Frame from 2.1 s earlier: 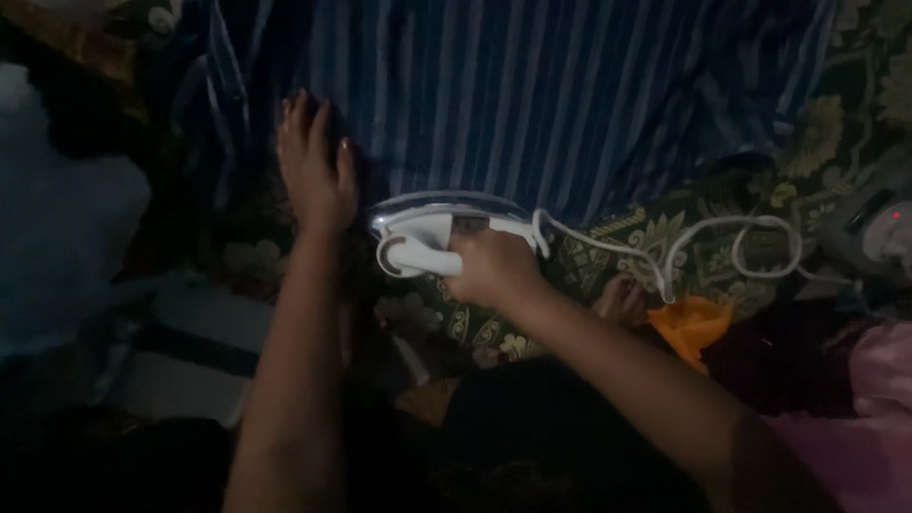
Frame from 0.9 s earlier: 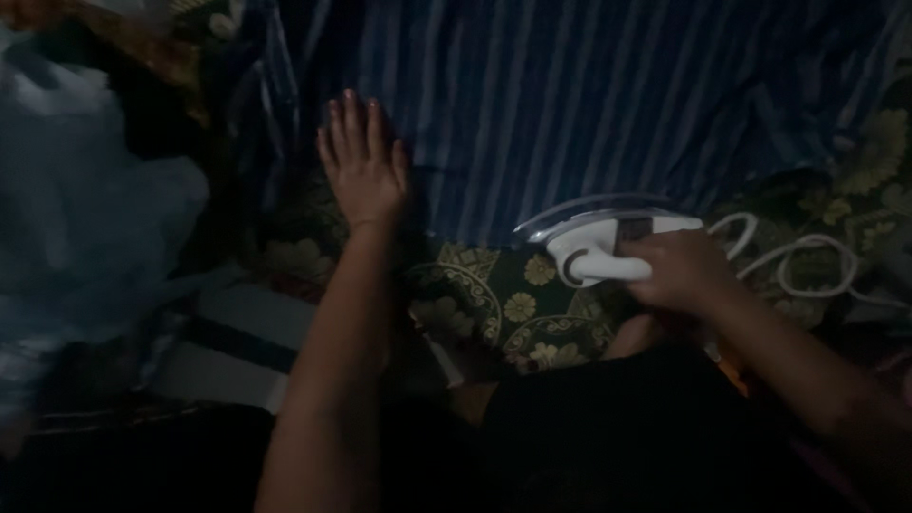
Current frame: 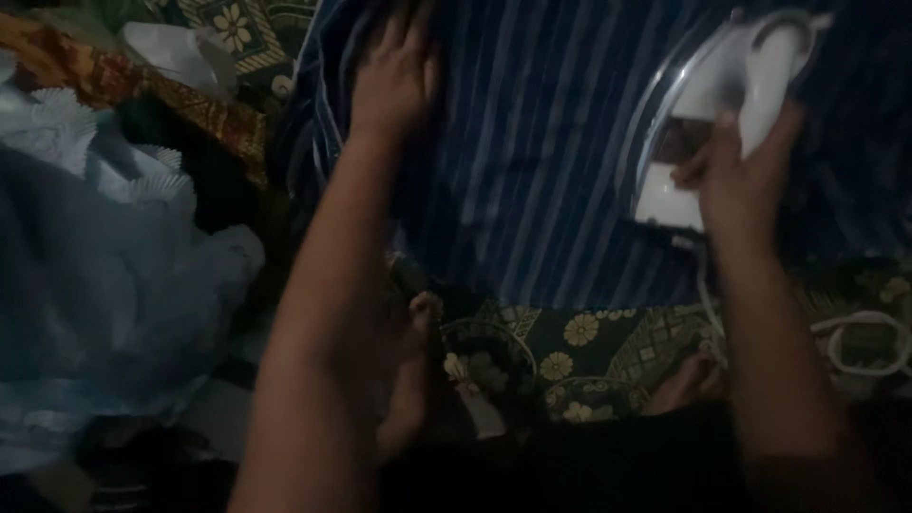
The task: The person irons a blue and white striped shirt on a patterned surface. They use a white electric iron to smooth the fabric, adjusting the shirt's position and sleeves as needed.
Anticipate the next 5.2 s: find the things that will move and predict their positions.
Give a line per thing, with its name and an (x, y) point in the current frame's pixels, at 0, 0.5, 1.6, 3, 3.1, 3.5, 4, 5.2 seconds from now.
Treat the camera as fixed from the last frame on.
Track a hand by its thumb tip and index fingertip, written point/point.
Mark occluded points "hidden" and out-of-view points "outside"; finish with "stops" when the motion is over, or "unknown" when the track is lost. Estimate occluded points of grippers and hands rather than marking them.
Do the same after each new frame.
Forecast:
white electric iron: (712, 125) (651, 35) (587, 223) (379, 150) (381, 174) (460, 234) (535, 220) (587, 239)
blue and white striped shirt: (591, 125) (591, 125) (597, 80) (569, 100) (576, 111) (593, 107) (530, 55) (530, 55)
left hand: (435, 52)/outside (416, 31)/outside (373, 214)/(379, 221) (340, 228)/(328, 201) (336, 217)/(334, 210) (356, 234)/(347, 231) (427, 176)/(436, 124) (434, 168)/(412, 101)
right hand: (725, 115)/(761, 89) outside (594, 239)/(603, 219) (366, 159)/(380, 138) (365, 181)/(380, 151) (467, 275)/(468, 228) (538, 245)/(553, 216) (595, 241)/(626, 223)

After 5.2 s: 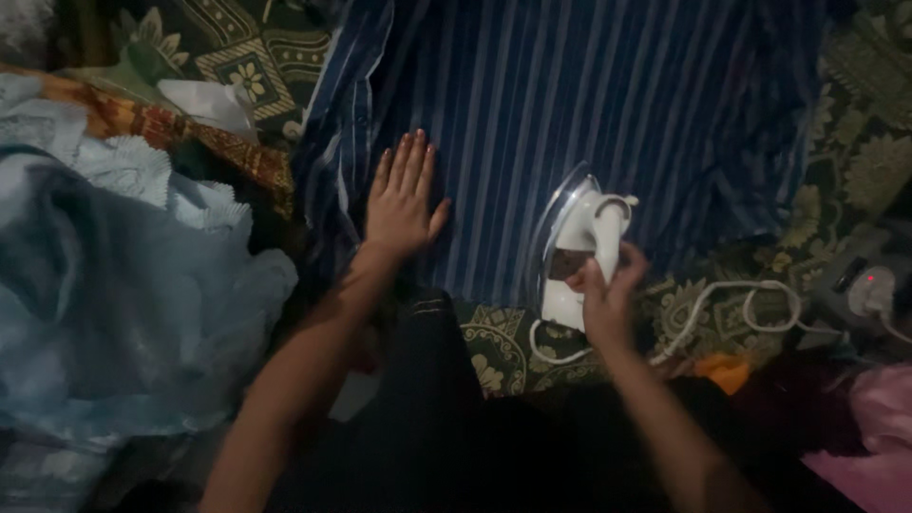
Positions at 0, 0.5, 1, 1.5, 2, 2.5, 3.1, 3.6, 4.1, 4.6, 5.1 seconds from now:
white electric iron: (581, 254) (557, 97) (513, 3) (501, 227) (542, 32) (601, 19) (649, 150) (634, 240) (711, 114) (653, 112) (533, 254)
left hand: (445, 201)/(425, 144) (439, 204)/(420, 147) (437, 204)/(418, 151) (427, 202)/(408, 157) (426, 204)/(406, 155) (425, 206)/(406, 158) (421, 209)/(400, 156) (417, 206)/(395, 151) (419, 206)/(399, 151) (421, 209)/(398, 156) (407, 200)/(396, 157)
right hand: (590, 255)/(611, 239) (573, 80)/(591, 65) outside (508, 244)/(526, 216) (558, 5)/outside outside (689, 133)/(712, 135) (669, 237)/(687, 242) (756, 96)/(781, 95) (669, 129)/(682, 85) (537, 289)/(539, 267)

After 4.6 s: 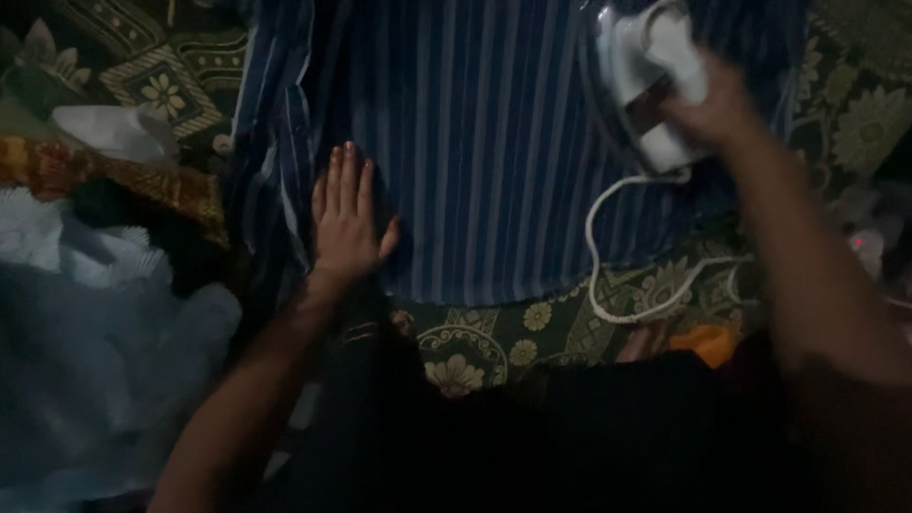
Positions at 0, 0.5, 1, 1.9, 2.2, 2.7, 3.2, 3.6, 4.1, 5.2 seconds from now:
white electric iron: (644, 86) (518, 256) (559, 31) (536, 31) outside outside (709, 55) (674, 171) (655, 246) (630, 156)
left hand: (394, 215)/(363, 160) (377, 208)/(360, 162) (377, 211)/(358, 161) (452, 296)/(470, 246) (451, 296)/(469, 243) (449, 294)/(463, 243) (439, 314)/(472, 272) (391, 366)/(416, 341) (517, 214)/(542, 175) (581, 307)/(600, 262)
right hand: (662, 104)/(675, 53) (524, 295)/(526, 270) (566, 2)/outside (561, 36)/outside outside outside (740, 37)/outside (690, 164)/(740, 133) (661, 242)/(701, 216) (659, 184)/(651, 130)

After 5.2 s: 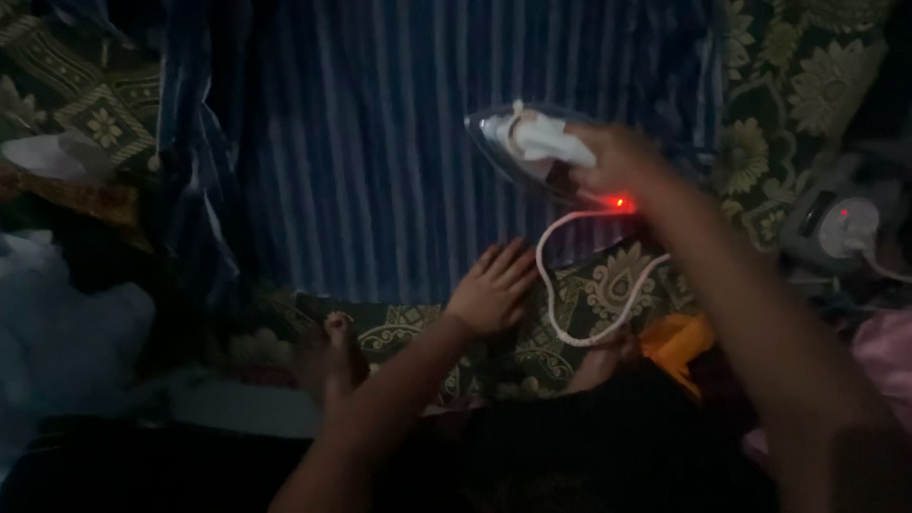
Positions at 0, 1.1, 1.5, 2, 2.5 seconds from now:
white electric iron: (549, 154) (558, 237) (552, 248) (612, 232) (597, 249)
blue and white striped shirt: (442, 121) (442, 121) (442, 121) (462, 138) (450, 150)
left hand: (525, 307)/(537, 260) (590, 394)/(602, 381) (459, 296)/(428, 295) (524, 285)/(516, 268) (537, 279)/(545, 292)
right hand: (580, 176)/(564, 127) (580, 259)/(578, 214) (567, 266)/(571, 229) (624, 251)/(632, 226) (620, 271)/(620, 231)

